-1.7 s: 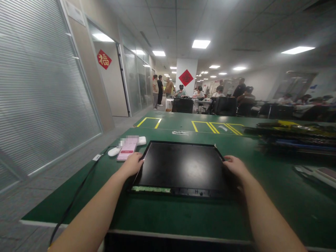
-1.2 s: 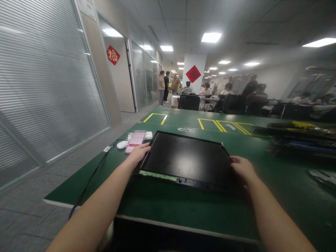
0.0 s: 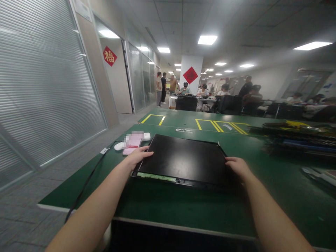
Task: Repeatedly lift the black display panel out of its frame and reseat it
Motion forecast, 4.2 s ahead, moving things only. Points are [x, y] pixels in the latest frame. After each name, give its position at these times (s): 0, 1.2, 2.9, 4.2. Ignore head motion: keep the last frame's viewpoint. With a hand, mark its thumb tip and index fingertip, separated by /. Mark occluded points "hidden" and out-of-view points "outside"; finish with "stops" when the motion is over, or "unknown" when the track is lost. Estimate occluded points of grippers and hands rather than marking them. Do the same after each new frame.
black display panel: [186, 157] [185, 160] [187, 152] [251, 145]
left hand: [155, 153]/[154, 147] [156, 156]/[154, 154] [155, 147]/[155, 138] [155, 157]/[156, 153]
right hand: [227, 163]/[224, 159] [226, 163]/[223, 160] [227, 157]/[227, 155] [263, 155]/[267, 155]

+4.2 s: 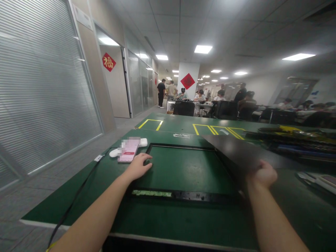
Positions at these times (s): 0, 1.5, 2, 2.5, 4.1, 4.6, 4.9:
black display panel: [248, 151] [238, 156] hidden hidden [179, 154] stops
left hand: [152, 164]/[153, 160] [153, 167]/[154, 163] [153, 167]/[154, 163] [152, 163]/[153, 158] [141, 151]/[144, 143] [142, 152]/[147, 143] [146, 155]/[148, 147]
right hand: [259, 161]/[263, 161] [248, 167]/[250, 162] unknown

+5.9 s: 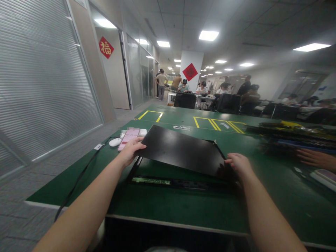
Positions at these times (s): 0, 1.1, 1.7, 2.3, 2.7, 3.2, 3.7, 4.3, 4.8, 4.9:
left hand: [147, 147]/[147, 140] [149, 146]/[150, 143] [151, 149]/[150, 145] [153, 150]/[150, 146] [152, 150]/[150, 145] [152, 151]/[151, 145] [154, 149]/[151, 145] [153, 147]/[152, 145] [150, 151]/[149, 153] [150, 151]/[149, 154]

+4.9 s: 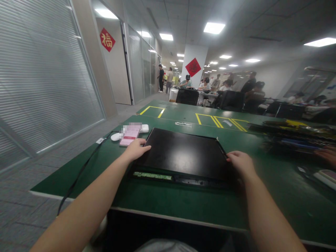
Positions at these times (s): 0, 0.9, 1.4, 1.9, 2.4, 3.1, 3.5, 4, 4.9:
left hand: [151, 147]/[150, 149] [149, 150]/[148, 150] [150, 151]/[148, 151] [155, 158]/[155, 147] [148, 171]/[160, 154] [145, 172]/[159, 156] [145, 171]/[158, 155] [150, 155]/[151, 145] [144, 149]/[150, 148]
right hand: [229, 156]/[227, 156] [228, 155]/[227, 156] [228, 155]/[227, 156] [228, 156]/[225, 156] [216, 159]/[211, 151] [215, 160]/[209, 156] [214, 160]/[209, 156] [226, 156]/[223, 154] [226, 162]/[221, 159]

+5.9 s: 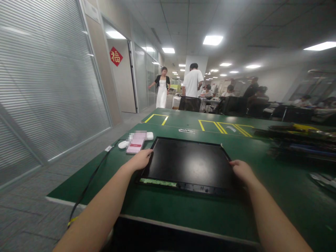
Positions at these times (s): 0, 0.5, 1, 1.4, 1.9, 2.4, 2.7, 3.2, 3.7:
black display panel: [188, 162] [188, 160] [188, 159] [188, 157] [188, 156] [188, 157] [188, 157] [189, 154] [189, 151]
left hand: [150, 156]/[156, 153] [148, 157]/[155, 148] [150, 153]/[153, 144] [152, 151]/[152, 142] [154, 149]/[153, 141] [154, 153]/[156, 146] [153, 152]/[156, 147] [156, 151]/[159, 143] [157, 148]/[159, 137]
right hand: [234, 169]/[228, 165] [231, 167]/[228, 165] [233, 167]/[228, 165] [234, 168]/[229, 164] [234, 168]/[229, 165] [234, 169]/[229, 164] [234, 169]/[228, 165] [234, 168]/[229, 164] [232, 163]/[233, 157]

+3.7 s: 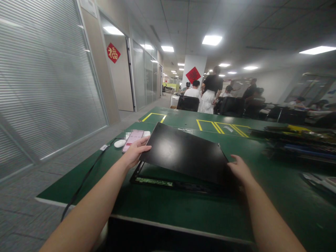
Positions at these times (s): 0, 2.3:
left hand: [154, 148]/[156, 136] [147, 157]/[154, 153]

